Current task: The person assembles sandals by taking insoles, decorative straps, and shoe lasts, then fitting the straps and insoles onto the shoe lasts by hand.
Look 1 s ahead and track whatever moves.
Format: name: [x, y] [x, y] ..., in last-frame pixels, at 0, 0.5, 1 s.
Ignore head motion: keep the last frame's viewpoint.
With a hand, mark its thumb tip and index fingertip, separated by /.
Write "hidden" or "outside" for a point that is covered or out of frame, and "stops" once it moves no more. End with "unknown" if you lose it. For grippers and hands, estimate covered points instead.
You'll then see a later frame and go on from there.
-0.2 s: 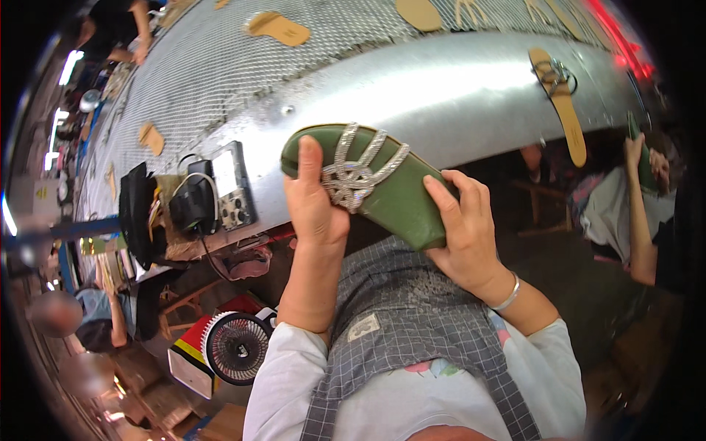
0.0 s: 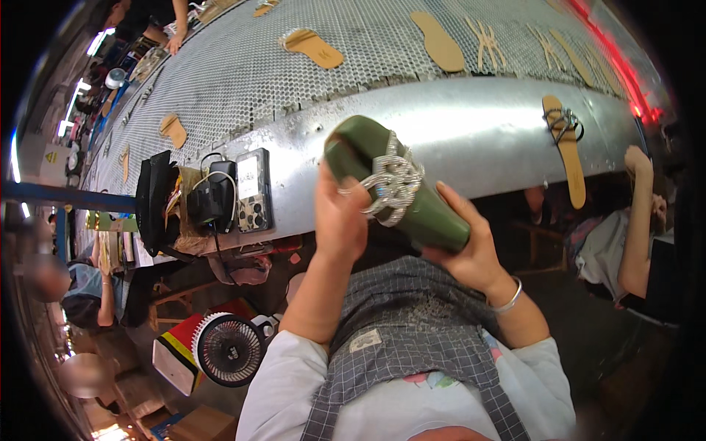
green shoe last: [408, 196] [451, 205] [439, 126]
tan sandal with silver rhinestone straps: [392, 182] [238, 87] [238, 87]
left hand: [372, 186]/[363, 147] [241, 84]/[226, 88] [366, 77]/[351, 59]
right hand: [430, 250]/[440, 188] [478, 265]/[448, 210] [464, 134]/[467, 109]

